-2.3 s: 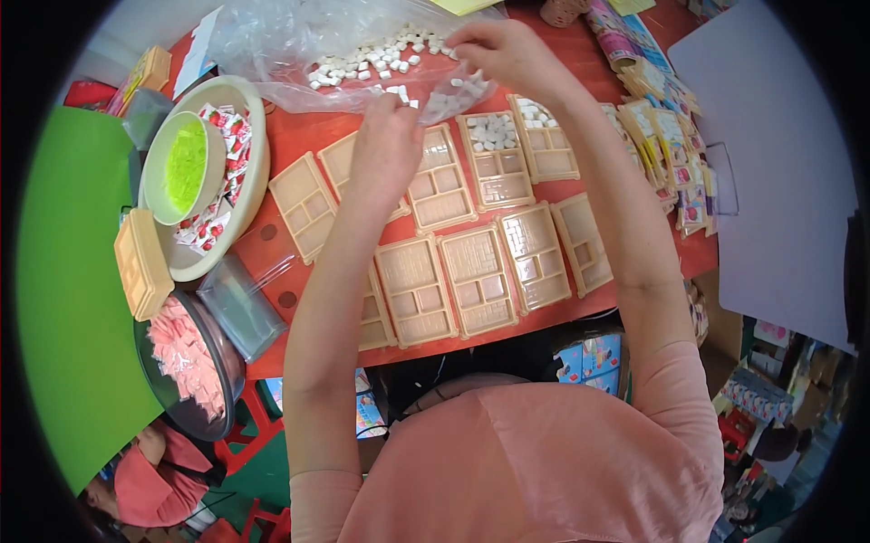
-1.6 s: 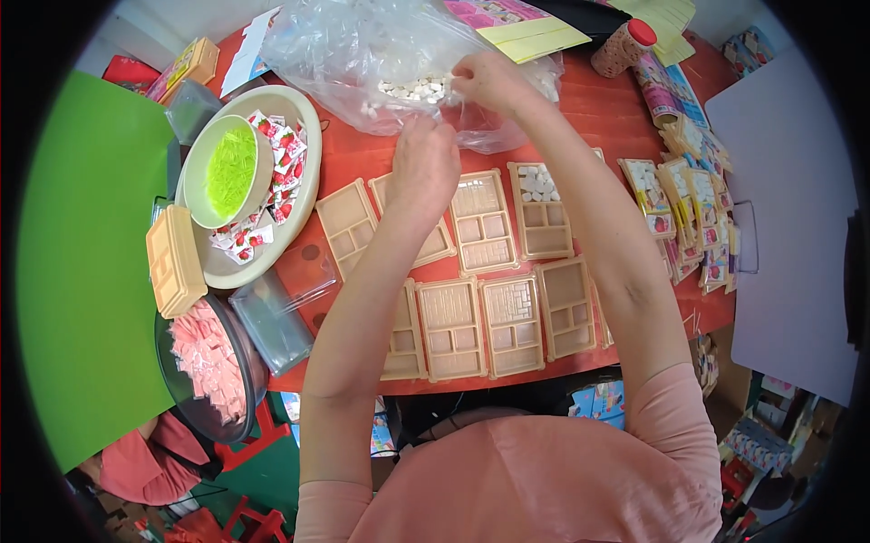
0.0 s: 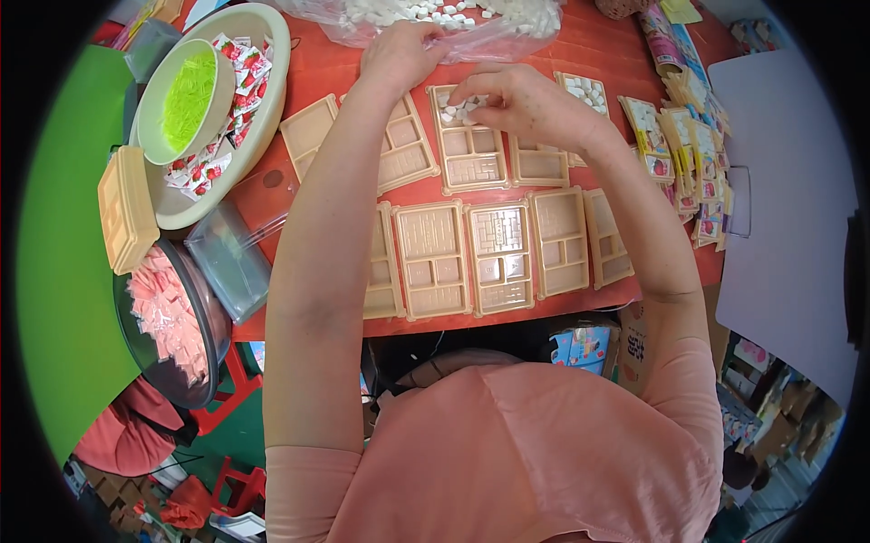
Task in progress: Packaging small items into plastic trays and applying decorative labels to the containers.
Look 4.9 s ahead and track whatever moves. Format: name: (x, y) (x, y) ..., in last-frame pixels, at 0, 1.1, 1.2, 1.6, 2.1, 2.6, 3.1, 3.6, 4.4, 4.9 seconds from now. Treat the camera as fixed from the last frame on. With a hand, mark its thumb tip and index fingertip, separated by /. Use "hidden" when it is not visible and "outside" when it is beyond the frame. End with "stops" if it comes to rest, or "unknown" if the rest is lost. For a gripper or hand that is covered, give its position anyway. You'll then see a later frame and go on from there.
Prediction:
clear plastic bag of white marshmallows: (435, 19) (436, 17) (437, 18) (428, 16) (428, 16) (428, 16) outside (403, 11) (403, 11) (414, 14)
handful of white marshmallows: hidden hidden hidden hidden hidden hidden (414, 7) (428, 4) (368, 121) (368, 121)
left hand: (447, 51)/(436, 35) (436, 55)/(428, 52) (434, 57)/(427, 52) (447, 85)/(449, 73) (467, 114)/(465, 97) (323, 93)/(333, 79) (398, 19)/(357, 25) (385, 81)/(365, 73) (399, 154)/(390, 140) (360, 72)/(359, 67)
right hand: (472, 112)/(459, 100) (468, 95)/(458, 79) (467, 103)/(458, 87) (489, 108)/(490, 96) (494, 81)/(498, 76) (408, 93)/(414, 88) (406, 17)/outside (431, 6)/(433, 3) (382, 66)/(373, 67) (412, 55)/(412, 44)

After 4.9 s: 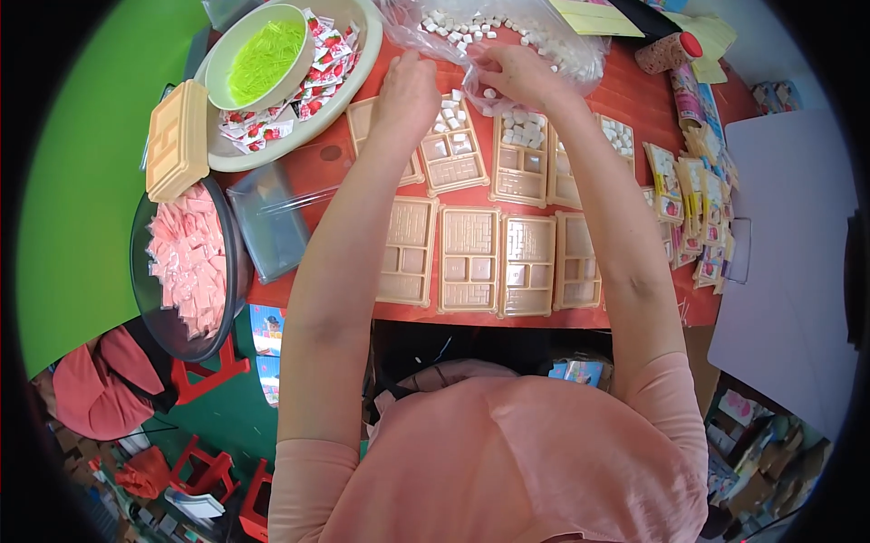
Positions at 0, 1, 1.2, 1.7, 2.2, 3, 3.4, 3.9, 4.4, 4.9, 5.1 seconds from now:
beige plastic compartment tray: (374, 136) (374, 136) (374, 136) (374, 136) (374, 136) (374, 136) (374, 136) (374, 136) (374, 136) (390, 145) (386, 141)
clear plastic bag of white marshmallows: (489, 38) (505, 48) stops
handful of white marshmallows: hidden (478, 27) (479, 21) (474, 74) (440, 115) (448, 126) stops
left hand: (429, 78)/(428, 73) (487, 115)/(491, 99) (472, 111)/(479, 90) (414, 138)/(413, 128) (428, 125)/(424, 111) (419, 104)/(422, 93) (438, 119)/(440, 111) (451, 122)/(456, 113) (432, 118)/(437, 110) (370, 121)/(373, 114) (402, 128)/(401, 124)
right hand: (478, 73)/(478, 64) (457, 44)/(469, 31) (457, 33)/(467, 22) (468, 83)/(462, 67) (465, 105)/(459, 95) (466, 82)/(464, 71) (483, 97)/(483, 93) (484, 120)/(479, 108) (493, 107)/(494, 100) (465, 130)/(462, 120) (462, 134)/(460, 125)

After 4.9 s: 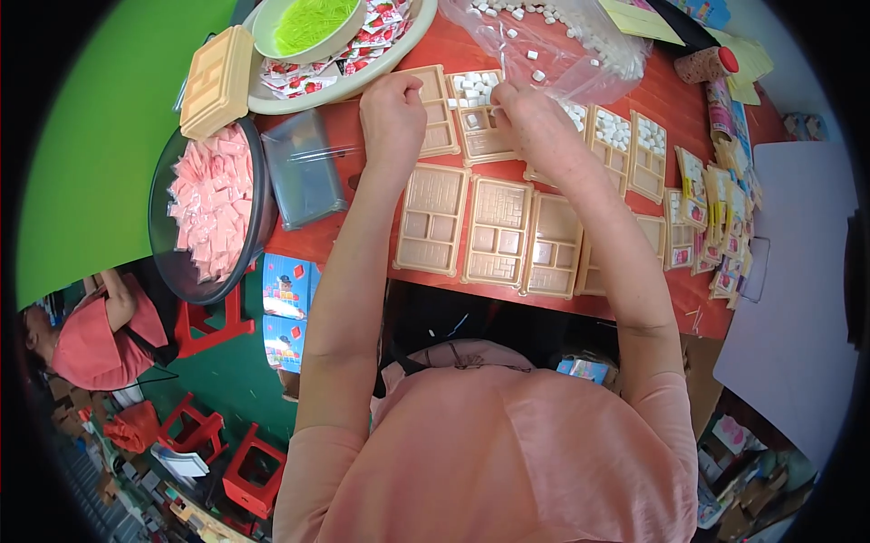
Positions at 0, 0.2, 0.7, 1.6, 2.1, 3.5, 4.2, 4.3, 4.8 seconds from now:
beige plastic compartment tray: (428, 113) (425, 108) (430, 117) (428, 108) (421, 107) (421, 107) (421, 107) (421, 107) (438, 98)
clear plastic bag of white marshmallows: (546, 38) (546, 38) (546, 38) (553, 33) (549, 33) (546, 38) (518, 3) outside (544, 27)
left hand: (410, 88)/(414, 82) (442, 98)/(441, 95) (415, 100)/(413, 94) (484, 125)/(478, 127) (474, 119)/(469, 119) (474, 104)/(481, 99) (504, 52)/(471, 33) (504, 26)/(449, 16) (479, 121)/(459, 93)
right hand: (504, 108)/(501, 98) (500, 112)/(498, 104) (425, 78)/(424, 62) (544, 86)/(553, 92) (540, 94)/(531, 67) (519, 99)/(521, 97) (527, 59)/(522, 53) (527, 54)/(522, 50) (512, 7)/(523, 6)

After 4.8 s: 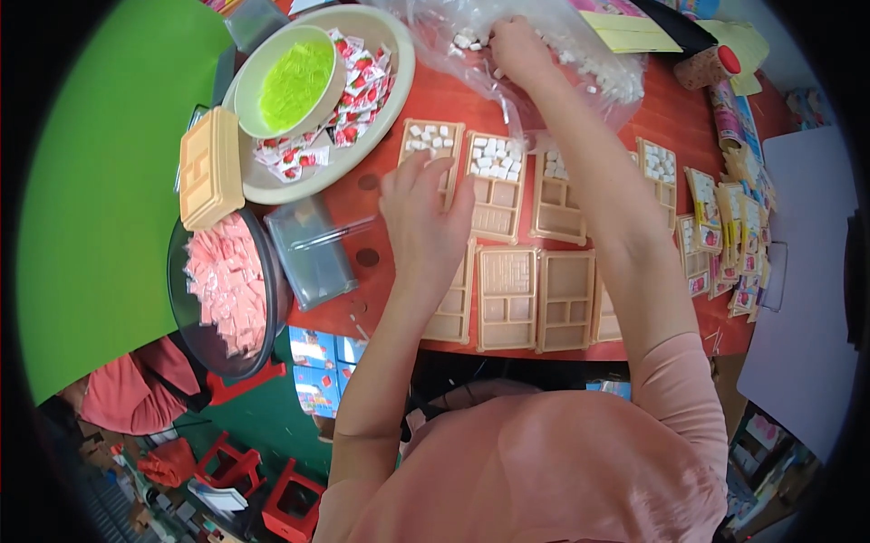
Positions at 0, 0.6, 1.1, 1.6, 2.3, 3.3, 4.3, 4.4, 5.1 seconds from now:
beige plastic compartment tray: (427, 163) (428, 170) (430, 166) (426, 172) (428, 179) stops
handful of white marshmallows: hidden (494, 50) (425, 138) (431, 146) stops
handful of white marshmallows: hidden hidden hidden hidden hidden hidden (462, 41) (462, 40) (503, 124)
left hand: (470, 186)/(446, 158) (462, 212)/(426, 178) (463, 210)/(423, 166) (466, 197)/(429, 154) (441, 189)/(428, 180) (431, 182)/(426, 182) (431, 232)/(423, 208) (434, 231)/(426, 208) (431, 260)/(423, 241)
right hand: (489, 39)/(501, 34) (492, 58)/(498, 52) (434, 145)/(430, 120) (453, 133)/(443, 125) (425, 117)/(428, 107) (439, 129)/(439, 121) (463, 35)/(465, 27) (464, 35)/(468, 29) (492, 125)/(483, 98)

